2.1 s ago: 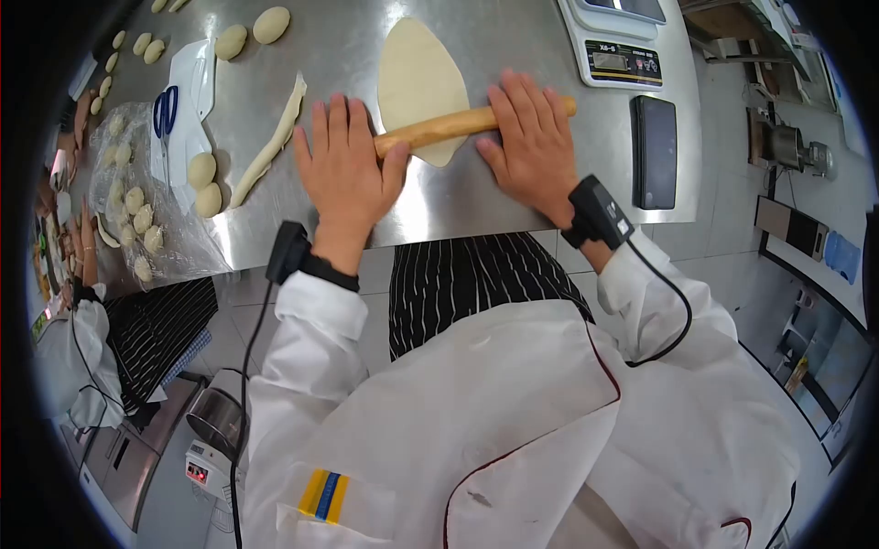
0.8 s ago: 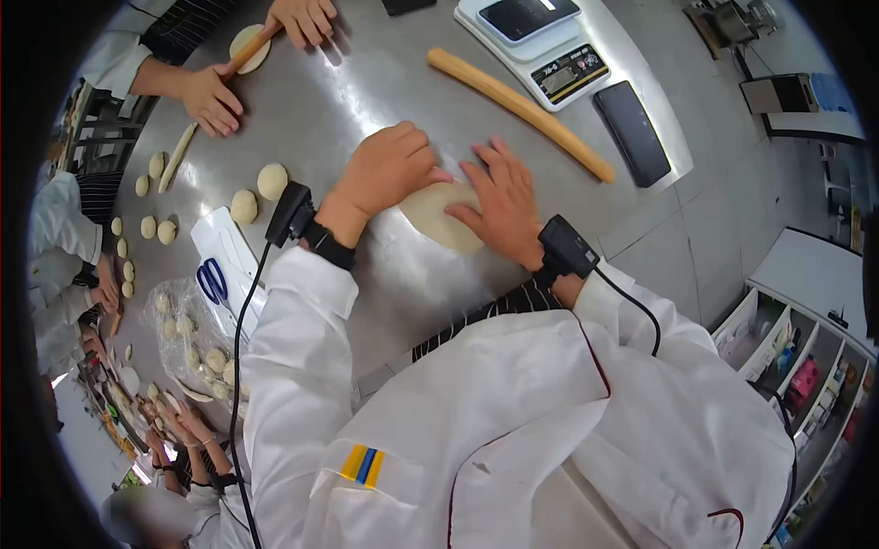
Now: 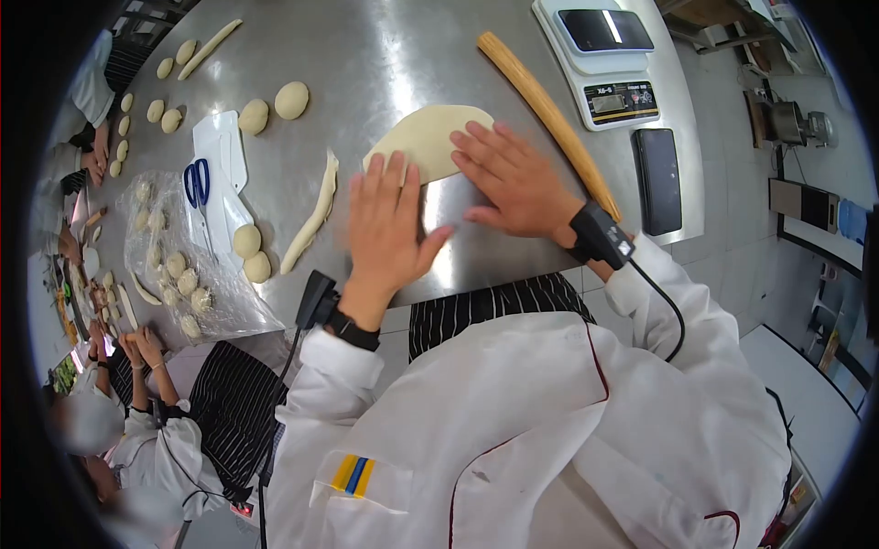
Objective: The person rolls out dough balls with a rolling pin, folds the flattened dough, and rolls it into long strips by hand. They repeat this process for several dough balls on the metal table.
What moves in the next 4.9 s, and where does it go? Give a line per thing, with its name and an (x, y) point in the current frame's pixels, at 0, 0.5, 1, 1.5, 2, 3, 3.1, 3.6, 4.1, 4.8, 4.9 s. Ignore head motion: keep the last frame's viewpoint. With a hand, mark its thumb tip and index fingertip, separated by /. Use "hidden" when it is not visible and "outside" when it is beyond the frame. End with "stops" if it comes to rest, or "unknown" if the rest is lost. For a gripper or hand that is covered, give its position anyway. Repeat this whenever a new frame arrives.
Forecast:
wooden rolling pin: (556, 121) (556, 121) (556, 121) (505, 103) (423, 143) (425, 111) (422, 97) (426, 111) (424, 111) (421, 88) (418, 84)
long dough strip: (317, 215) (317, 215) (317, 215) (244, 187) (259, 181) stops
left hand: (449, 224)/(415, 171) (444, 254)/(403, 204) (467, 242)/(448, 187) (252, 172)/(248, 177) (406, 221)/(374, 182) (377, 138)/(348, 110) (371, 104)/(346, 76) (388, 172)/(366, 127) (373, 99)/(348, 66) (356, 65)/(331, 39) (371, 111)/(343, 75)
right hand: (468, 210)/(456, 159) (554, 181)/(573, 130) (479, 222)/(465, 180) (556, 169)/(567, 145) (502, 168)/(495, 136) (477, 108)/(492, 69) (467, 78)/(482, 42) (493, 126)/(495, 93) (466, 74)/(476, 41) (459, 37)/(470, 10) (477, 79)/(485, 43)

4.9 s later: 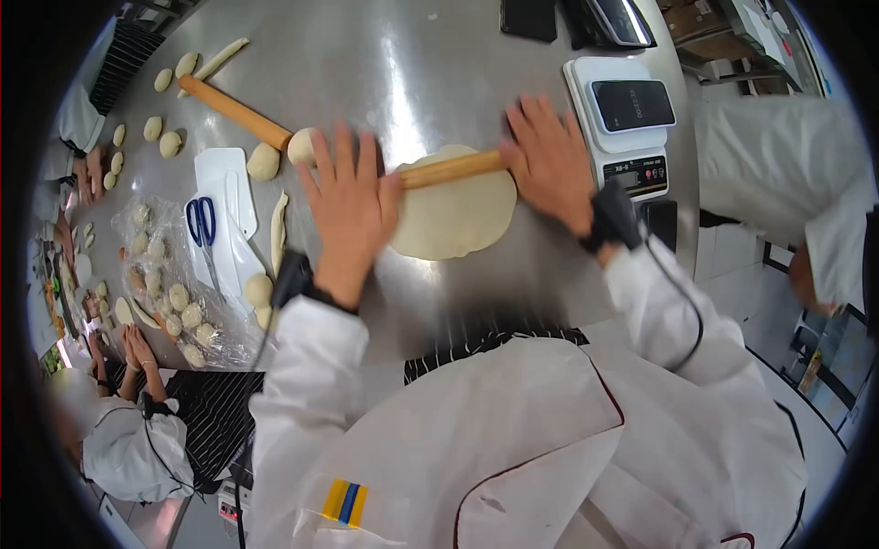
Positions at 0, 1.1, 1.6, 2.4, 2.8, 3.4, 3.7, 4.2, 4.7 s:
wooden rolling pin: (450, 169) (450, 154) (459, 114) stops
piece of pale dough: (449, 203) (449, 203) (441, 196) (440, 202) (445, 210) (455, 233) (458, 251) (439, 294) (330, 280)
left hand: (393, 176)/(364, 133) (397, 146)/(371, 109) (468, 300)/(447, 253) (446, 222)/(424, 167) (446, 242)/(445, 176) (455, 273)/(444, 209) (451, 298)/(439, 241) (416, 327)/(395, 320) (286, 325)/(274, 320)
right hand: (502, 150)/(513, 109) (485, 113)/(496, 82) (498, 201)/(488, 162) (456, 194)/(454, 149) (466, 208)/(451, 161) (485, 246)/(470, 207) (495, 293)/(478, 261) (464, 306)/(435, 306) (267, 235)/(261, 213)

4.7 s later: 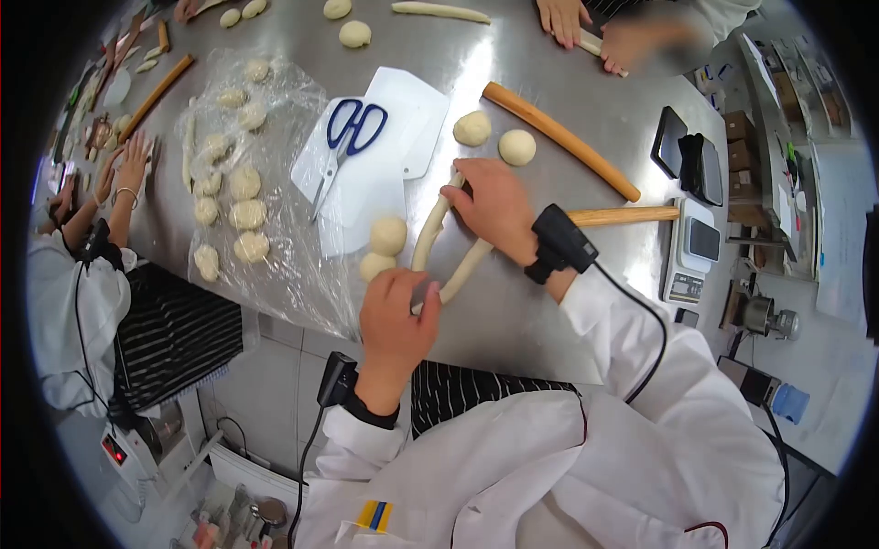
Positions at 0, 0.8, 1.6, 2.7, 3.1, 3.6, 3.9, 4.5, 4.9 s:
wooden rolling pin: (604, 217) (604, 217) (683, 278) (566, 261) (572, 333) (578, 251) (585, 274) (570, 297) (570, 263)
piece of pale dough: (467, 268) hidden (483, 254) stops
piece of pale dough: (516, 147) (609, 302) hidden (590, 280) stops
left hand: (427, 287)/(419, 275) (586, 245)/(591, 230) (616, 294)/(617, 249) (583, 213)/(583, 177) (554, 352)/(555, 314) (581, 234)/(570, 194) (575, 290)/(567, 244) (556, 306)/(551, 265) (563, 242)/(559, 202)
right hand: (445, 190)/(452, 167) (592, 321)/(612, 305) (668, 348)/(666, 348) (629, 225)/(642, 207) (607, 346)/(620, 326) (627, 250)/(641, 231) (626, 290)/(638, 264) (610, 318)/(627, 289) (622, 258)/(636, 238)

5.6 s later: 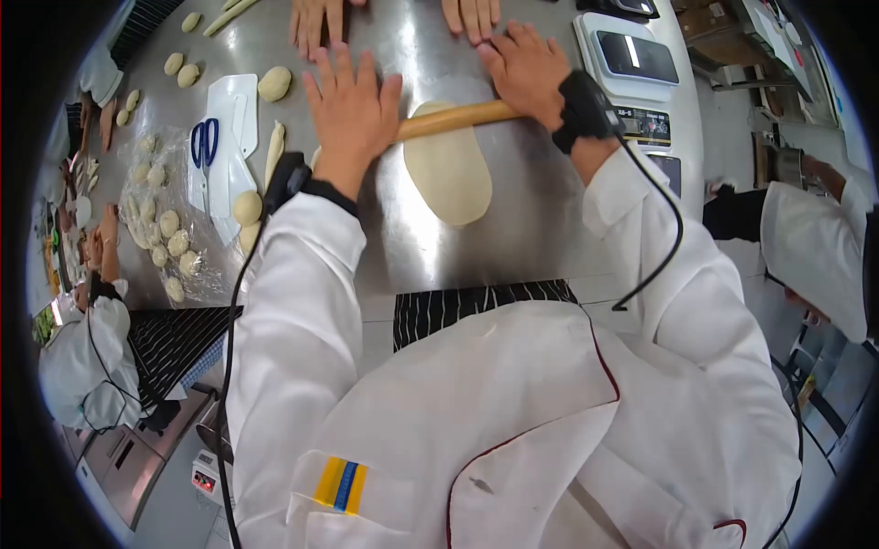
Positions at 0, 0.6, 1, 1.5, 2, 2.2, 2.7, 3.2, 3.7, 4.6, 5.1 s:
wooden rolling pin: (450, 118) (447, 107) (449, 75) (452, 108) (478, 170) (455, 144) (551, 137) (567, 146) (567, 146) (527, 142) (486, 163)
piece of pale dough: (448, 165) (448, 165) (448, 165) (448, 165) (448, 165) (448, 165) (445, 154) (449, 168) (445, 192) (484, 185) (484, 185)
left hand: (391, 81)/(365, 50) (402, 119)/(372, 88) (398, 52)/(367, 28) (392, 71)/(365, 46) (422, 219)/(384, 174) (409, 155)/(382, 115) (440, 88)/(447, 65) (457, 137)/(463, 110) (417, 182)/(414, 169) (408, 234)/(405, 194) (424, 127)/(400, 86)
right hand: (485, 57)/(496, 39) (501, 97)/(513, 69) (484, 34)/(498, 12) (484, 42)/(499, 13) (516, 192)/(529, 145) (501, 146)/(502, 110) (565, 189)/(596, 168) (453, 179)/(496, 138) (457, 207)/(462, 197) (587, 202)/(599, 174) (534, 144)/(561, 108)

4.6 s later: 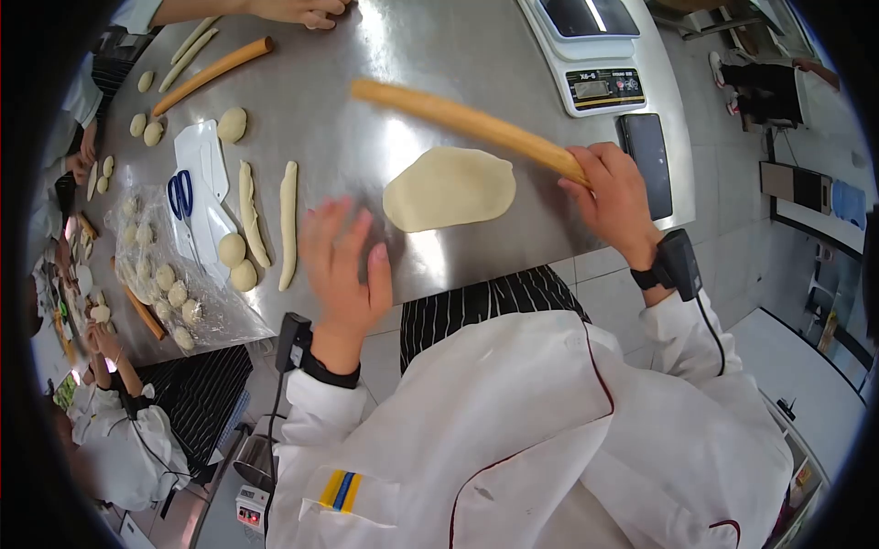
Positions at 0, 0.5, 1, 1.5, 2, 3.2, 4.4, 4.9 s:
wooden rolling pin: (488, 129) (451, 160) (441, 135) (435, 115) (449, 180) (450, 220) (419, 64) (419, 64)
left hand: (381, 249)/(369, 210) (382, 136)/(351, 101) (381, 116)/(351, 81) (379, 86)/(352, 54) (385, 146)/(364, 109) (357, 248)/(357, 222) (443, 257)/(442, 220) (440, 158)/(433, 118)
right hand: (565, 178)/(572, 147) (498, 129)/(519, 86) (484, 101)/(504, 64) (472, 78)/(485, 44) (490, 130)/(502, 89) (527, 213)/(530, 190) (500, 230)/(493, 199) (457, 142)/(456, 111)

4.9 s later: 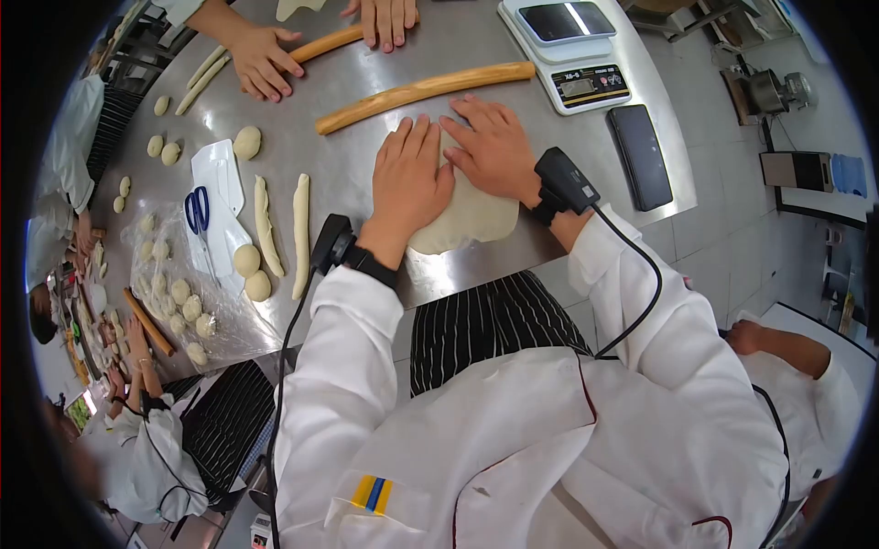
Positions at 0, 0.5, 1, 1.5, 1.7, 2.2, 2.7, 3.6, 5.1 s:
wooden rolling pin: (423, 88) (423, 88) (423, 88) (423, 88) (423, 88) (423, 88) (442, 117) (616, 52) (463, 173)
piece of pale dough: (456, 195) (462, 206) (458, 230) (471, 264) (452, 278) (301, 234) stops
piece of pale dough: (247, 143) (247, 143) (247, 143) (247, 143) (247, 143) (247, 143) (485, 136) hidden (451, 156)
left hand: (442, 163)/(433, 126) (453, 227)/(442, 165) (451, 275)/(437, 220) (443, 282)/(443, 249) (418, 315)/(411, 292) (267, 306)/(250, 297) (404, 149)/(384, 132) (491, 142)/(458, 102) (414, 213)/(380, 182)
right hand: (457, 147)/(454, 118) (474, 190)/(463, 142) (498, 253)/(478, 215) (506, 267)/(490, 250) (479, 272)/(465, 260) (228, 158)/(214, 132) (446, 151)/(434, 105) (605, 150)/(618, 162) (496, 190)/(499, 145)

